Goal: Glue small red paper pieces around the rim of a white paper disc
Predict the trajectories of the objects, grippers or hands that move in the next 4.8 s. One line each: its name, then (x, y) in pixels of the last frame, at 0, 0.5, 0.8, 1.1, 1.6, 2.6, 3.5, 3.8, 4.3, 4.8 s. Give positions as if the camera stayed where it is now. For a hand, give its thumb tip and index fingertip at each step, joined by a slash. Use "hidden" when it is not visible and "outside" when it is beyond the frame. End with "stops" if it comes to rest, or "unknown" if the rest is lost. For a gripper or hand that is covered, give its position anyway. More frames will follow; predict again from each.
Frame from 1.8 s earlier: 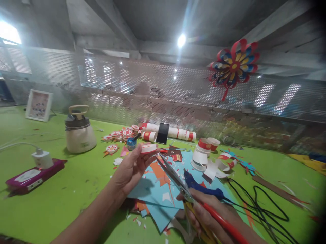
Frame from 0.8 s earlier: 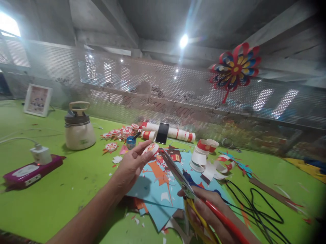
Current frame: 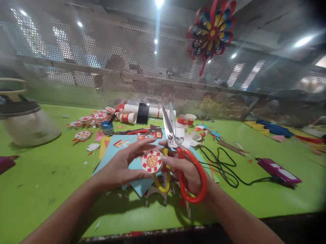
red and white paper disc: (152, 161) (152, 157) (152, 156) (151, 156) (136, 138) (130, 138) (131, 134) (129, 136) (126, 136) (131, 139)
scissors with red and yellow handles: (173, 142) (173, 141) (175, 143) (174, 144) (172, 146) (165, 164) (166, 159) (164, 155) stops
left hand: (151, 174)/(156, 140) (151, 168)/(154, 141) (154, 169)/(157, 143) (157, 166)/(158, 144) (140, 144)/(139, 130) (132, 143)/(133, 128) (135, 140)/(129, 123) (136, 143)/(124, 120) (137, 141)/(130, 126) (139, 140)/(135, 133)
right hand: (162, 156)/(160, 148) (162, 155)/(162, 145) (162, 155)/(164, 144) (160, 158)/(163, 146) (168, 153)/(161, 151) (160, 177)/(155, 172) (160, 168)/(161, 171) (161, 162)/(162, 169) (160, 163)/(162, 168) (159, 160)/(160, 160)

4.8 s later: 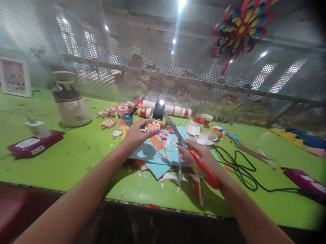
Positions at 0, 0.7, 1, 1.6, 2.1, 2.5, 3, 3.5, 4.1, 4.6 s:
red and white paper disc: (152, 127) (155, 130) (153, 129) (150, 122) (151, 119) (153, 122) (147, 120) (146, 121) (147, 121) (152, 123)
scissors with red and yellow handles: (182, 144) (188, 144) (187, 146) (187, 143) (187, 146) (185, 149) (184, 144) (185, 146) (184, 137) (185, 146)
left hand: (160, 128)/(156, 123) (159, 135)/(159, 126) (156, 132)/(158, 124) (155, 131)/(153, 117) (155, 126)/(151, 112) (156, 125)/(155, 118) (151, 125)/(149, 112) (153, 128)/(150, 115) (154, 123)/(153, 116) (159, 129)/(156, 117)
right hand: (178, 147)/(177, 149) (181, 145)/(187, 154) (177, 148)/(181, 151) (179, 147)/(180, 142) (184, 153)/(184, 155) (182, 156)/(181, 154) (178, 150)/(178, 149) (179, 154)/(181, 149) (180, 142)/(178, 139) (183, 155)/(181, 148)

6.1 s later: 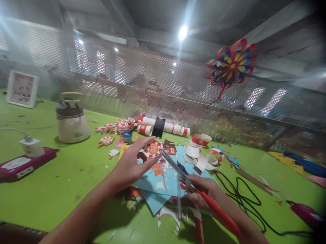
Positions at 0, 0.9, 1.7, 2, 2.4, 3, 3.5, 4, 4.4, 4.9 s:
red and white paper disc: (153, 150) (153, 150) (153, 149) (152, 149) (156, 151) (155, 150) (152, 150) (150, 151) (149, 157) (148, 161)
scissors with red and yellow handles: (188, 184) (189, 182) (189, 183) (189, 183) (190, 185) (190, 191) (190, 188) (186, 188) (183, 191) (183, 190)
left hand: (158, 157)/(157, 140) (159, 159)/(155, 142) (160, 158)/(155, 140) (159, 157)/(155, 138) (159, 159)/(158, 141) (154, 155)/(158, 141) (154, 149)/(157, 149) (150, 146)/(154, 148) (151, 149)/(153, 153) (152, 150)/(152, 158)
right hand: (189, 196)/(179, 189) (196, 197)/(184, 196) (196, 199)/(178, 190) (196, 198)/(178, 190) (197, 200)/(180, 192) (183, 208)/(178, 188) (185, 200)/(180, 187) (181, 201)/(177, 187) (178, 206)/(178, 200) (178, 204)/(178, 197)

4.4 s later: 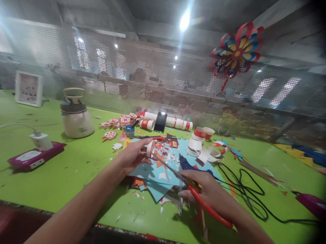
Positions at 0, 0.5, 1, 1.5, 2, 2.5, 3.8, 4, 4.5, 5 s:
red and white paper disc: (150, 149) (149, 152) (152, 148) (151, 145) (152, 143) (152, 142) (146, 140) (144, 141) (144, 142) (147, 143)
left hand: (152, 141)/(155, 144) (153, 142)/(153, 150) (154, 149)/(156, 141) (155, 148)/(158, 142) (154, 145)/(158, 137) (153, 146)/(158, 135) (151, 147)/(149, 121) (150, 150)/(148, 119) (150, 153)/(147, 118) (152, 149)/(152, 123)
right hand: (179, 194)/(180, 188) (179, 192)/(179, 186) (179, 187)/(179, 181) (180, 189)/(179, 183) (182, 190)/(179, 183) (180, 193)/(177, 182) (182, 192)/(178, 176) (184, 186)/(179, 176) (185, 187)/(181, 176) (185, 189)/(181, 174)

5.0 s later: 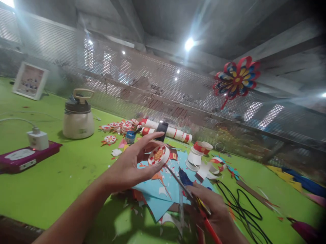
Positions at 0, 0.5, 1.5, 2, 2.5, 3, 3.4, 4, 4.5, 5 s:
left hand: (165, 163)/(164, 135) (162, 163)/(164, 137) (162, 162)/(165, 139) (164, 161)/(165, 139) (164, 162)/(165, 144) (163, 161)/(164, 146) (159, 164)/(166, 148) (161, 164)/(168, 152) stops
right hand: (187, 207)/(184, 190) (187, 210)/(184, 190) (190, 206)/(183, 189) (190, 209)/(183, 191) (188, 210)/(182, 190) (189, 206)/(182, 197) (190, 211)/(186, 211) (192, 219)/(184, 206) (191, 220)/(184, 206) (191, 222)/(181, 209)

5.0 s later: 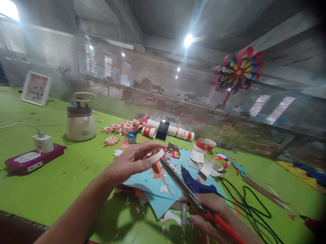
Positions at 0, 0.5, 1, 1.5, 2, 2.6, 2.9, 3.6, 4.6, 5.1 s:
left hand: (156, 163)/(166, 149) (157, 162)/(166, 148) (157, 162)/(165, 148) (157, 161)/(166, 148) (157, 162)/(166, 149) (156, 164)/(166, 148) (156, 164)/(166, 150) (157, 163)/(163, 146) (163, 165)/(163, 144) (163, 164)/(163, 144)
right hand: (192, 220)/(182, 207) (193, 217)/(183, 204) (192, 218)/(183, 204) (192, 217)/(181, 205) (192, 217)/(182, 210) (194, 221)/(182, 209) (195, 221)/(184, 206) (191, 214)/(181, 199) (188, 207)/(182, 188) (192, 206)/(184, 187)

